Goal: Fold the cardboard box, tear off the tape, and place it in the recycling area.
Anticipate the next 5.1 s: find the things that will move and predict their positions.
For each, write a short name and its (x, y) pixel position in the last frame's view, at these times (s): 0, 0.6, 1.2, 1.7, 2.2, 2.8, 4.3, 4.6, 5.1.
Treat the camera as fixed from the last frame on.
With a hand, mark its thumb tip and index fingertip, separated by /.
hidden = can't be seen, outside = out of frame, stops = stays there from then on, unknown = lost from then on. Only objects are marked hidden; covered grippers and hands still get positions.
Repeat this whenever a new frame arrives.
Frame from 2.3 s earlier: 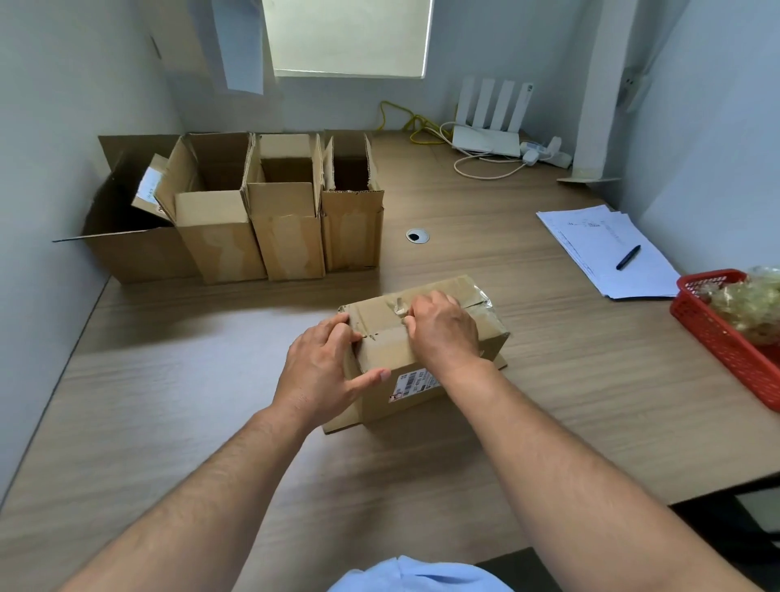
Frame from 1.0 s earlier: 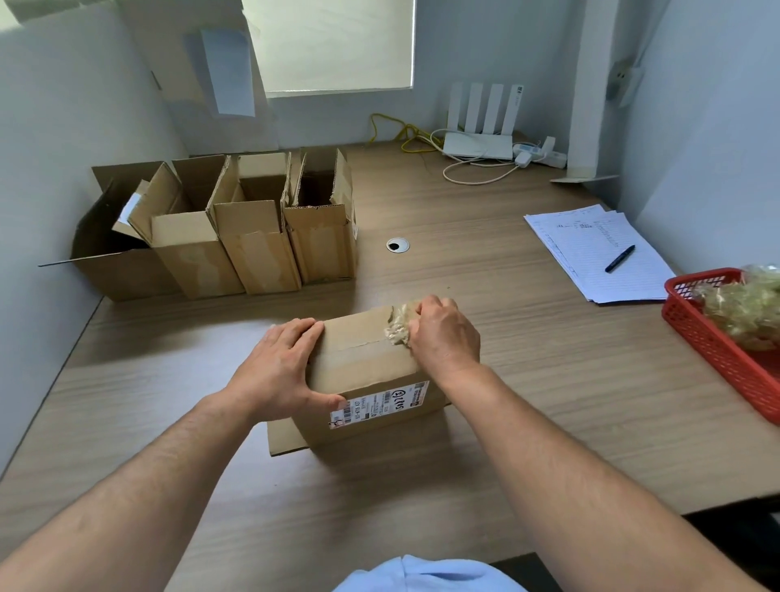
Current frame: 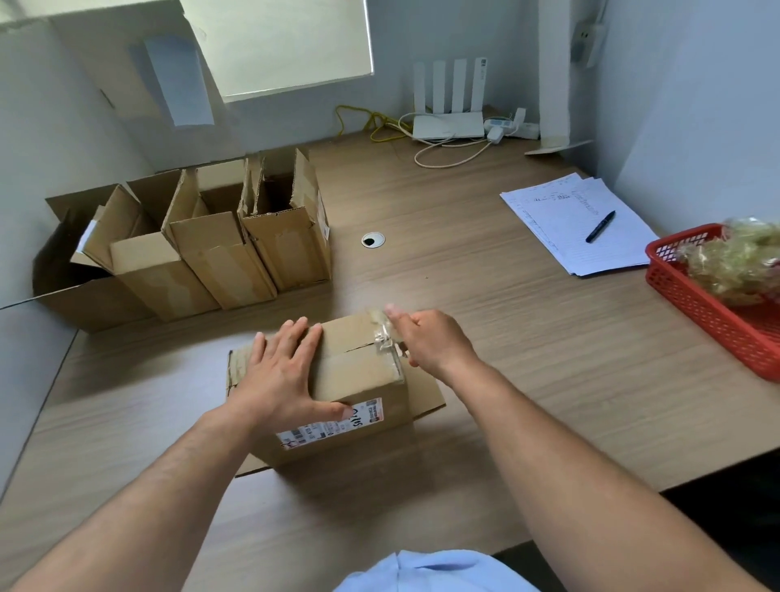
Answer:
cardboard box with red-edged label: (327, 391) (328, 390) (330, 382) (326, 386) (323, 407) (321, 404) (316, 386) (431, 353) (541, 310)
crumpled strip of clear tape: (385, 332) (393, 338) (397, 329) (403, 332) (405, 335) (400, 348) (390, 316) (515, 265) hidden
left hand: (352, 409)/(318, 316) (385, 397)/(347, 312) (375, 363)/(344, 297) (376, 388)/(346, 309) (380, 455)/(352, 354) (382, 450)/(350, 354) (384, 396)/(342, 320) (501, 365)/(450, 290) (608, 311)/(545, 251)
right hand: (389, 308)/(408, 348) (408, 324)/(399, 332) (402, 356)/(412, 344) (423, 314)/(425, 320) (431, 296)/(404, 299) (378, 340)/(376, 336) (390, 314)/(400, 310) (516, 269)/(517, 266) outside

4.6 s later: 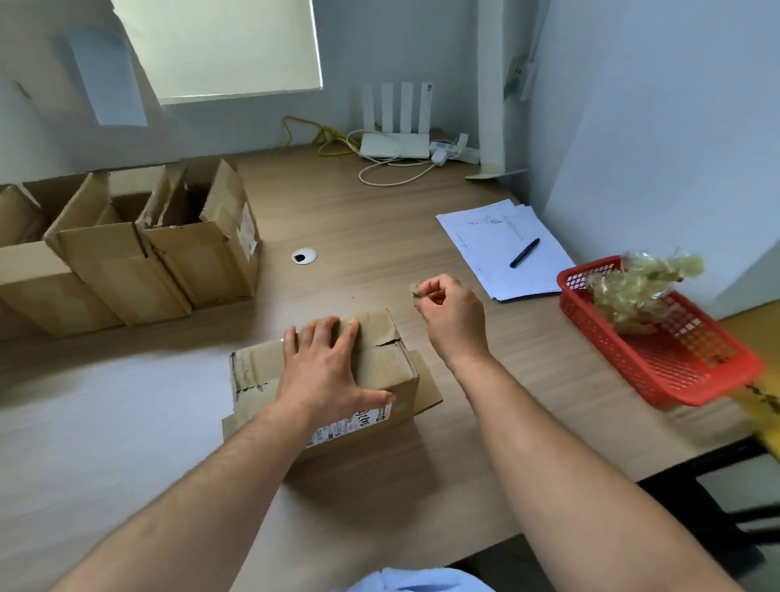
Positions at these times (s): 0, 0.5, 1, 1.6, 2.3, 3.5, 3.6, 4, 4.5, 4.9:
cardboard box with red-edged label: (327, 381) (445, 337) (451, 330) (416, 352) (357, 403) (375, 377) (378, 376) (378, 378) (383, 365) (380, 368)
left hand: (395, 394)/(355, 315) (506, 340)/(456, 277) (511, 331)/(461, 273) (483, 362)/(435, 290) (335, 406)/(278, 357) (311, 398)/(301, 365) (345, 446)/(302, 367) (358, 445)/(278, 362) (354, 374)/(284, 352) (275, 337)/(298, 361)
right hand: (417, 295)/(420, 293) (669, 260)/(694, 246) (643, 254)/(662, 247) (563, 249)/(567, 244) (390, 358)/(405, 311) (423, 291)/(425, 317) (421, 289)/(430, 313) (379, 341)/(431, 285) (463, 305)/(476, 313) (452, 284)/(442, 296)

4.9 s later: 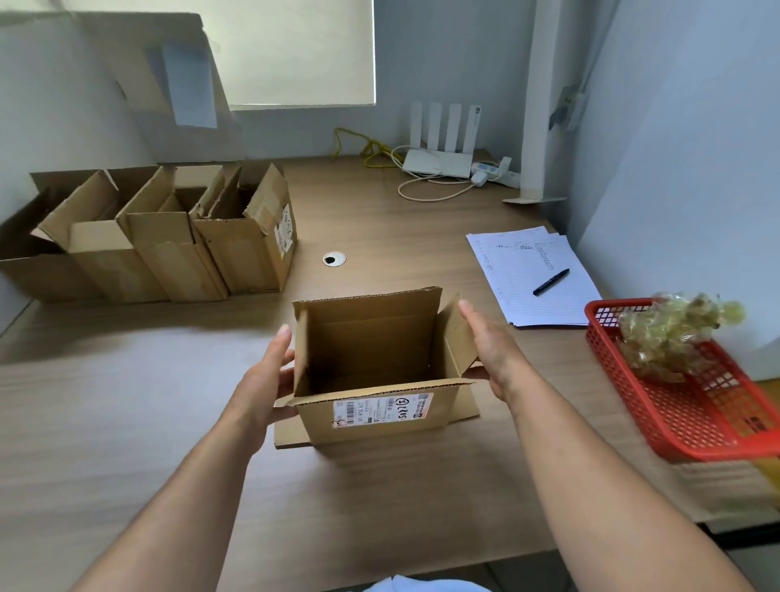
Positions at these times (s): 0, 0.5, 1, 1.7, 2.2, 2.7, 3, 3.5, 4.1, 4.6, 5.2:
cardboard box with red-edged label: (378, 372) (371, 353) (371, 384) (329, 411) (321, 394) (324, 392) (327, 396) (326, 411) (608, 513) outside hidden
left hand: (285, 329)/(305, 354) (233, 302)/(295, 324) (316, 371)/(311, 366) (267, 437)/(240, 413) (308, 444)/(286, 407) (306, 435)/(284, 397) (299, 428)/(275, 398) (289, 442)/(234, 425) (515, 514)/(466, 422) outside outside
right hand: (458, 302)/(449, 313) (488, 283)/(439, 302) (438, 354)/(433, 344) (375, 419)/(381, 383) (345, 384)/(359, 345) (340, 378)/(352, 344) (386, 404)/(387, 378) (405, 443)/(458, 422) outside unknown

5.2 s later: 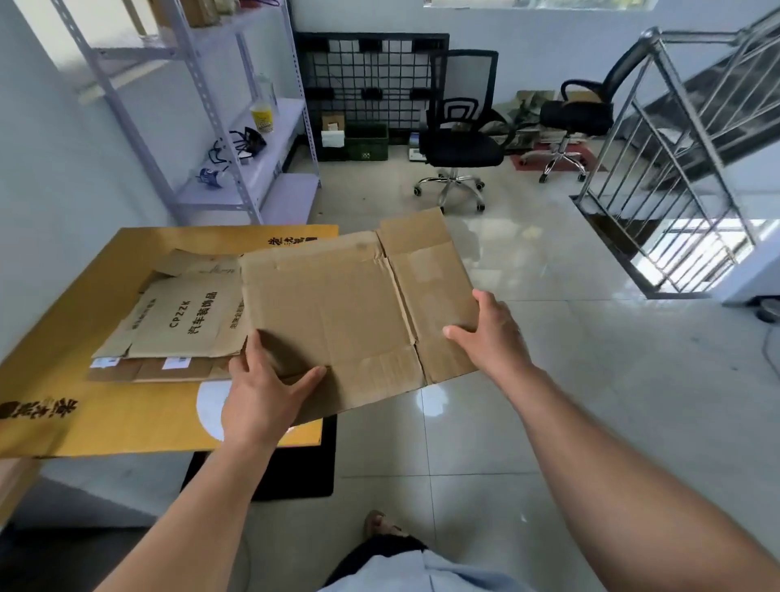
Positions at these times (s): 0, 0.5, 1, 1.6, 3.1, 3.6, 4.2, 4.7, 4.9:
cardboard box with red-edged label: (360, 317) (263, 235) (162, 246) (218, 262) (207, 247) (200, 300) hidden hidden hidden
left hand: (321, 366)/(252, 329) (249, 284)/(178, 274) (172, 309)/(81, 339) (231, 334)/(183, 368) (186, 349)/(133, 369) outside unknown
right hand: (443, 326)/(477, 288) (338, 236)/(355, 206) (221, 239)/(215, 213) (249, 266)/(239, 251) (183, 312)/(161, 315) outside outside unknown

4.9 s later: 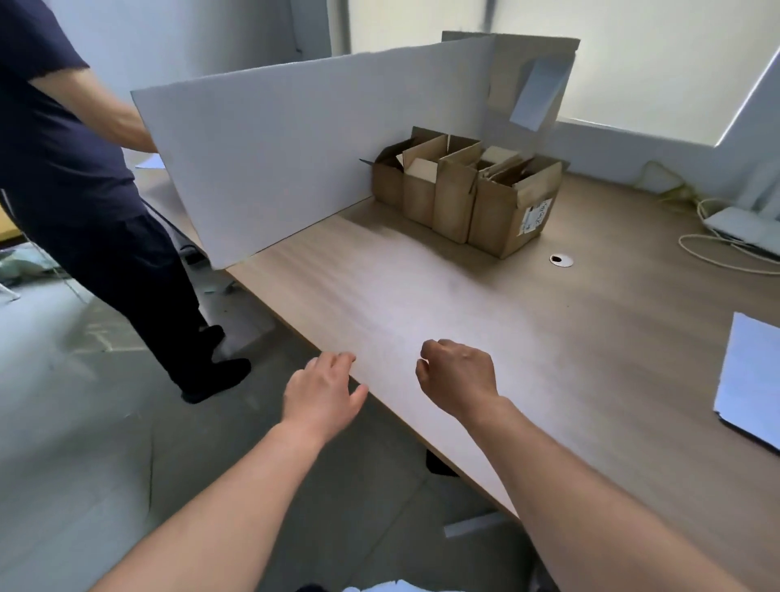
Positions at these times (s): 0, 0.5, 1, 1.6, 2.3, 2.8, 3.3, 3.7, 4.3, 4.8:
cardboard box with white label: (469, 193) (469, 193) (469, 193) (464, 182) (435, 222) (469, 264) (468, 255) (449, 283) (435, 248) (403, 244)
strip of clear packing tape: hidden hidden hidden hidden hidden hidden hidden hidden (414, 190) (429, 217)
left hand: (365, 375)/(350, 346) (392, 273)/(389, 254) (423, 203)/(426, 180) (455, 172)/(456, 174) (472, 216)/(466, 226) (408, 182)/(410, 205) (410, 179)/(440, 208) (425, 214)/(426, 245) (395, 170)/(417, 194) (414, 191)/(431, 183)
right hand: (425, 354)/(429, 359) (439, 270)/(443, 277) (442, 219)/(447, 227) (455, 234)/(458, 241) (483, 242)/(469, 251) (541, 245)/(523, 265) (531, 242)/(509, 257) (519, 264)/(494, 285) (500, 224)/(484, 238) (444, 290)/(433, 288)

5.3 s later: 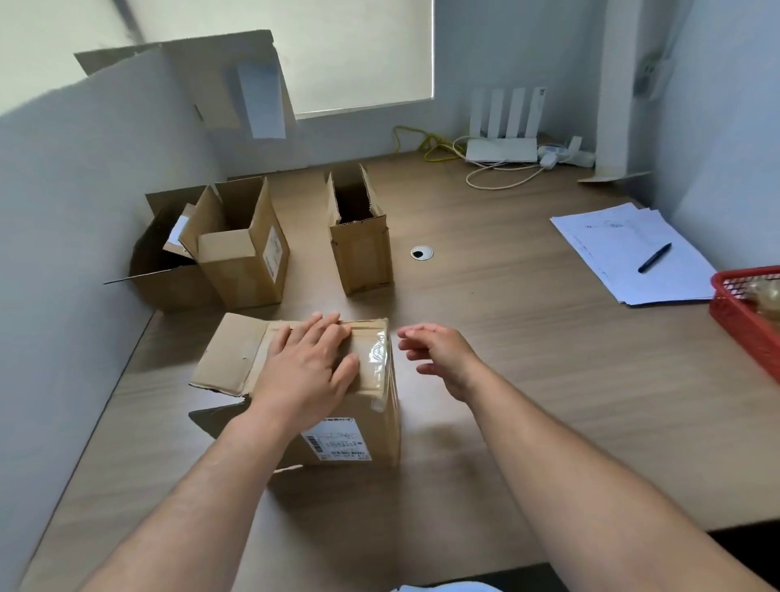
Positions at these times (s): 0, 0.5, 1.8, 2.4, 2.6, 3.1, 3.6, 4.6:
cardboard box with white label: (317, 393) (315, 386) (318, 382) (323, 375) (321, 374) (318, 388) stops
strip of clear packing tape: (379, 356) (377, 352) (377, 331) (373, 311) (375, 311) (382, 322) (379, 326) (392, 327)
left hand: (355, 347)/(350, 321) (355, 348)/(348, 326) (350, 321)/(343, 312) (346, 292)/(340, 292) (346, 295)/(340, 293) (378, 344)/(343, 303) (385, 354)/(342, 305) (390, 362)/(340, 312)
right hand: (407, 334)/(398, 335) (381, 318)/(376, 317) (385, 308)/(395, 311) (389, 322)/(393, 324) (390, 323)/(392, 328) (396, 303)/(394, 307) (378, 329)/(389, 329) (400, 317)/(400, 323)

